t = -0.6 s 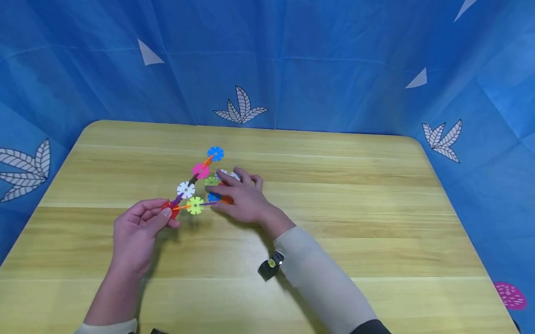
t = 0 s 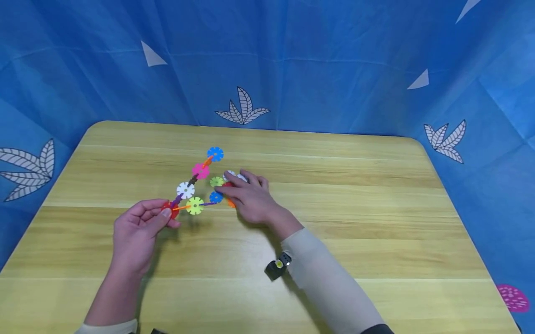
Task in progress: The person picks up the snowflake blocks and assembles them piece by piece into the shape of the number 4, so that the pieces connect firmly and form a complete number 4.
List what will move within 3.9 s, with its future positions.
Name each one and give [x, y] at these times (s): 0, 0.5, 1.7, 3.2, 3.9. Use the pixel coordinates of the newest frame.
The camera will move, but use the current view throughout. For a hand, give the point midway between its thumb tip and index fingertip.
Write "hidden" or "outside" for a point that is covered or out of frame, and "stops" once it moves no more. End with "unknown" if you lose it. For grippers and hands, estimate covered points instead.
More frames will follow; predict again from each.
multicolored snowflake block assembly: [191, 188] [192, 188] [191, 186] [195, 186] [203, 184]
orange snowflake block: [231, 202] [237, 204] hidden [268, 203] [268, 205]
red snowflake block: [228, 186] [234, 187] hidden [254, 189] [254, 189]
blue snowflake block: [216, 197] [216, 197] [236, 187] [242, 195] [242, 195]
lime green snowflake block: [217, 182] [222, 185] [223, 179] [244, 184] [244, 184]
white snowflake block: [230, 174] [234, 175] hidden [255, 178] [255, 178]
white snowflake block: [242, 177] [246, 179] hidden [268, 180] [268, 180]
left hand: [175, 205] [177, 205] [176, 202] [180, 202] [187, 200]
right hand: [224, 191] [229, 197] [232, 185] [270, 200] [272, 206]

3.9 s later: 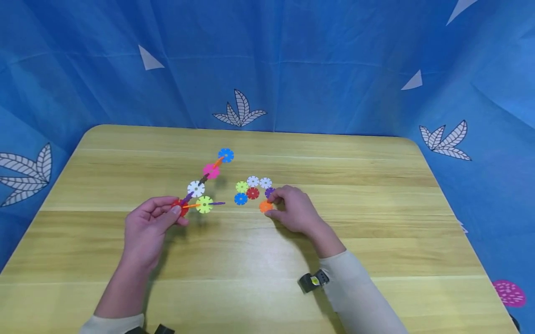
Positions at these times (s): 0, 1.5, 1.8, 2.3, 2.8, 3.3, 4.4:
multicolored snowflake block assembly: [201, 187] [211, 188] [211, 189] [212, 190] [213, 190] [214, 193] [208, 190]
orange snowflake block: [266, 207] [250, 206] [245, 206] [242, 205] [241, 207] [240, 208] [235, 205]
left hand: [185, 203] [194, 203] [194, 204] [194, 204] [195, 204] [196, 208] [191, 204]
right hand: [270, 208] [258, 207] [253, 206] [249, 203] [248, 205] [247, 206] [263, 189]

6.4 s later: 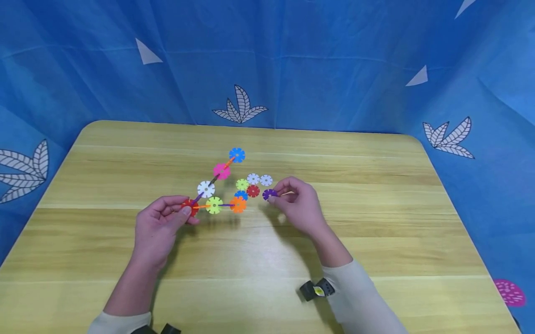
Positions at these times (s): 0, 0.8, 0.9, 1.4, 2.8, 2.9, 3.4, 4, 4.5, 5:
purple snowflake block: [270, 195] [258, 203] [256, 204] [254, 205] [249, 206] stops
red snowflake block: [252, 190] [252, 190] [252, 190] [252, 190] [252, 190] [252, 190] [252, 190] [254, 190] [259, 193] [265, 197]
right hand: [274, 197] [263, 205] [262, 206] [258, 206] [256, 204] [257, 202] [257, 193] [255, 192] [259, 192] [267, 199]

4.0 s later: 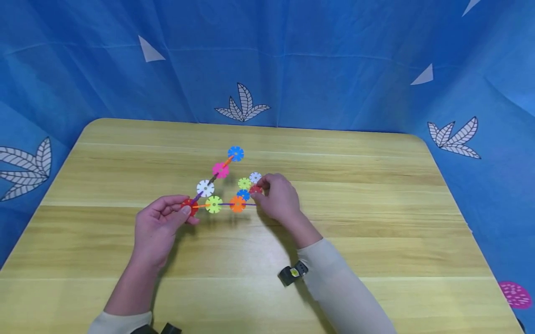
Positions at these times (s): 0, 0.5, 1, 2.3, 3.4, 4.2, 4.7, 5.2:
red snowflake block: [257, 189] [261, 193] [268, 196] [263, 205] stops
right hand: [257, 191] [261, 192] [269, 198] [263, 206] stops

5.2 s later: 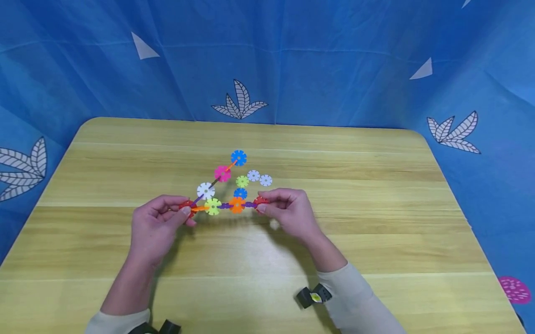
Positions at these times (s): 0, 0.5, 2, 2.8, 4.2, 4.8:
left hand: [193, 205] [194, 205] [194, 198] [202, 196] [213, 201] [224, 204]

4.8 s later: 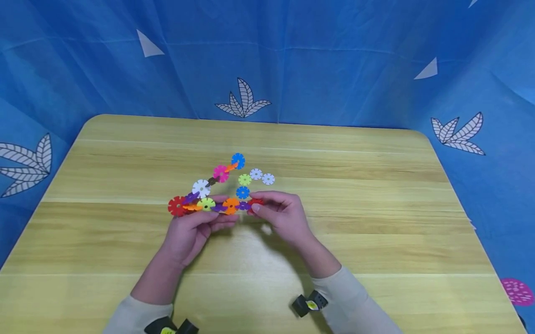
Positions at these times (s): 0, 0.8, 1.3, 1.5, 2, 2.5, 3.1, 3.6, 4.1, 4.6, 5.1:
multicolored snowflake block assembly: [206, 189] [204, 188] [204, 190] [206, 190] [206, 186] [207, 183] [209, 181] [204, 182] [202, 183] [198, 186] [197, 196]
right hand: [254, 203] [256, 205] [257, 206] [257, 207] [258, 203] [258, 205] [260, 208] [280, 187] [275, 177] stops

